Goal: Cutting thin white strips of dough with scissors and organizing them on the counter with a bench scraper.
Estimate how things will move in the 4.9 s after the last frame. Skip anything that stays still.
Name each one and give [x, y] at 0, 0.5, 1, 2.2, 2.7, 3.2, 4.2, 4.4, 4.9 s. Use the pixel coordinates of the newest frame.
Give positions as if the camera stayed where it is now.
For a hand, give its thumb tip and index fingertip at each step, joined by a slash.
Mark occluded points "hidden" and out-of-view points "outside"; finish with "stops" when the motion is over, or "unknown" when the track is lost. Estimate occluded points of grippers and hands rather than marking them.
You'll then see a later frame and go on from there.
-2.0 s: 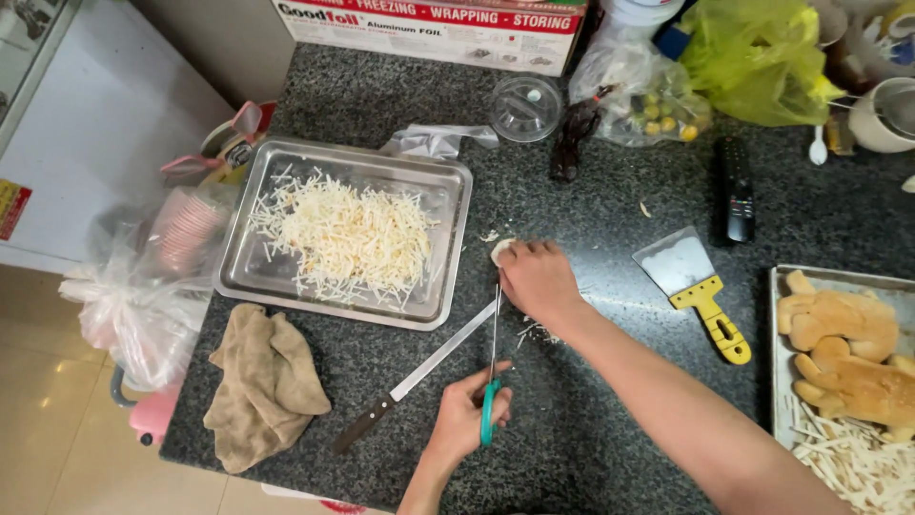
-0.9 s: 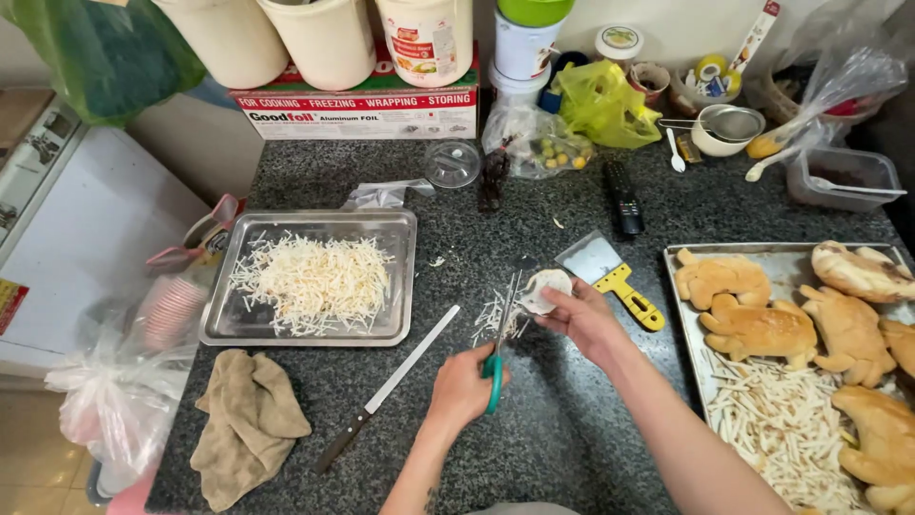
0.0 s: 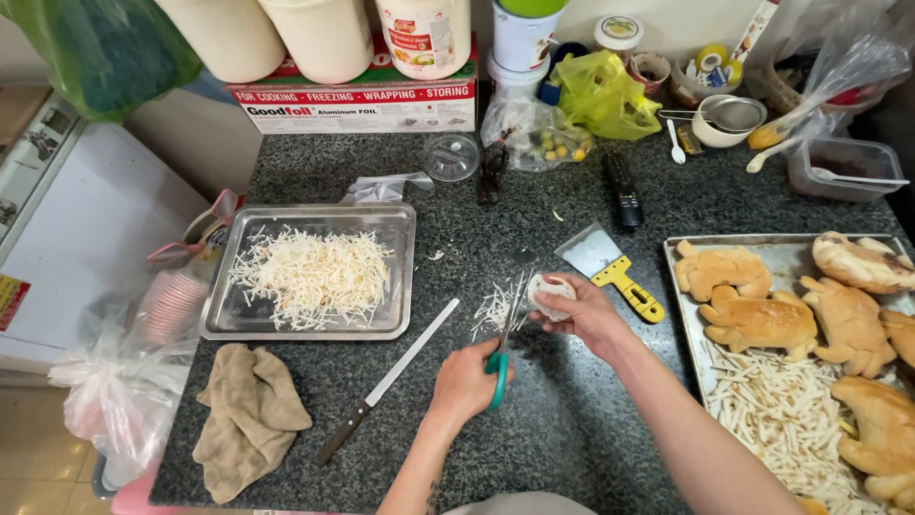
right hand: [543, 297]/[543, 277] [529, 300]/[538, 299] stops

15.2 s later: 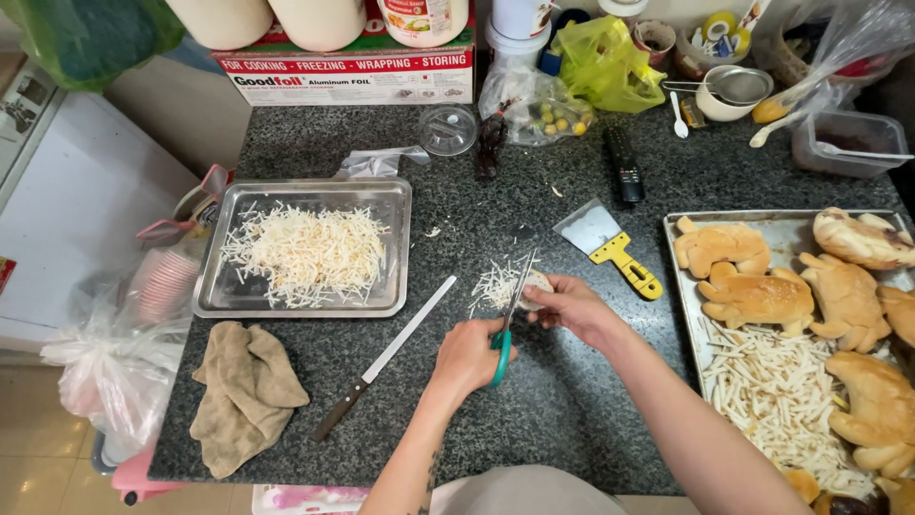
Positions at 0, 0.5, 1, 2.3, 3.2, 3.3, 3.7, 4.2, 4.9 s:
right hand: [524, 290]/[527, 290] [521, 295]/[524, 292] [536, 276]/[538, 274] [526, 285]/[529, 286] [522, 290]/[525, 290] [525, 289]/[528, 290] [532, 278]/[535, 278] [530, 281]/[532, 281] [526, 287]/[528, 288]

